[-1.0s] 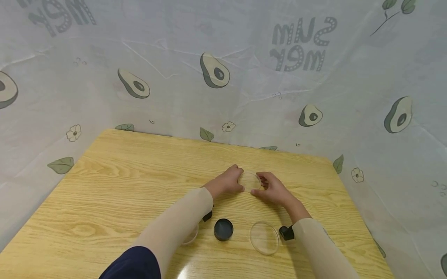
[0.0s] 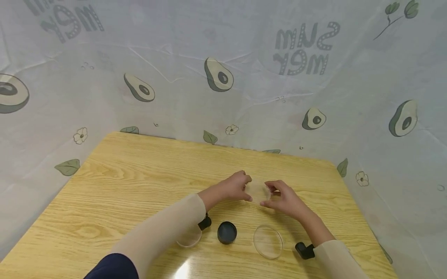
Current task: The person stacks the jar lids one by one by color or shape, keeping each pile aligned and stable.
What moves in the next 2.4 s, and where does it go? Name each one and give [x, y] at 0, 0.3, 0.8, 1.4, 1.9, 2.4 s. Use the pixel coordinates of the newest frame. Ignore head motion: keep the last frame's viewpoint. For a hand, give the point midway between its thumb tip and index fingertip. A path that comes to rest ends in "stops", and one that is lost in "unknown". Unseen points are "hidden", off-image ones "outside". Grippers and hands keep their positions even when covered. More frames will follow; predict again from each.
clear round plastic lid: [258, 191] [261, 198] [266, 214] [270, 234] [271, 239] [271, 241]
left hand: [256, 190] [259, 196] [263, 212] [266, 232] [267, 237] [267, 241]
right hand: [267, 192] [270, 199] [275, 216] [277, 234] [279, 239] [279, 242]

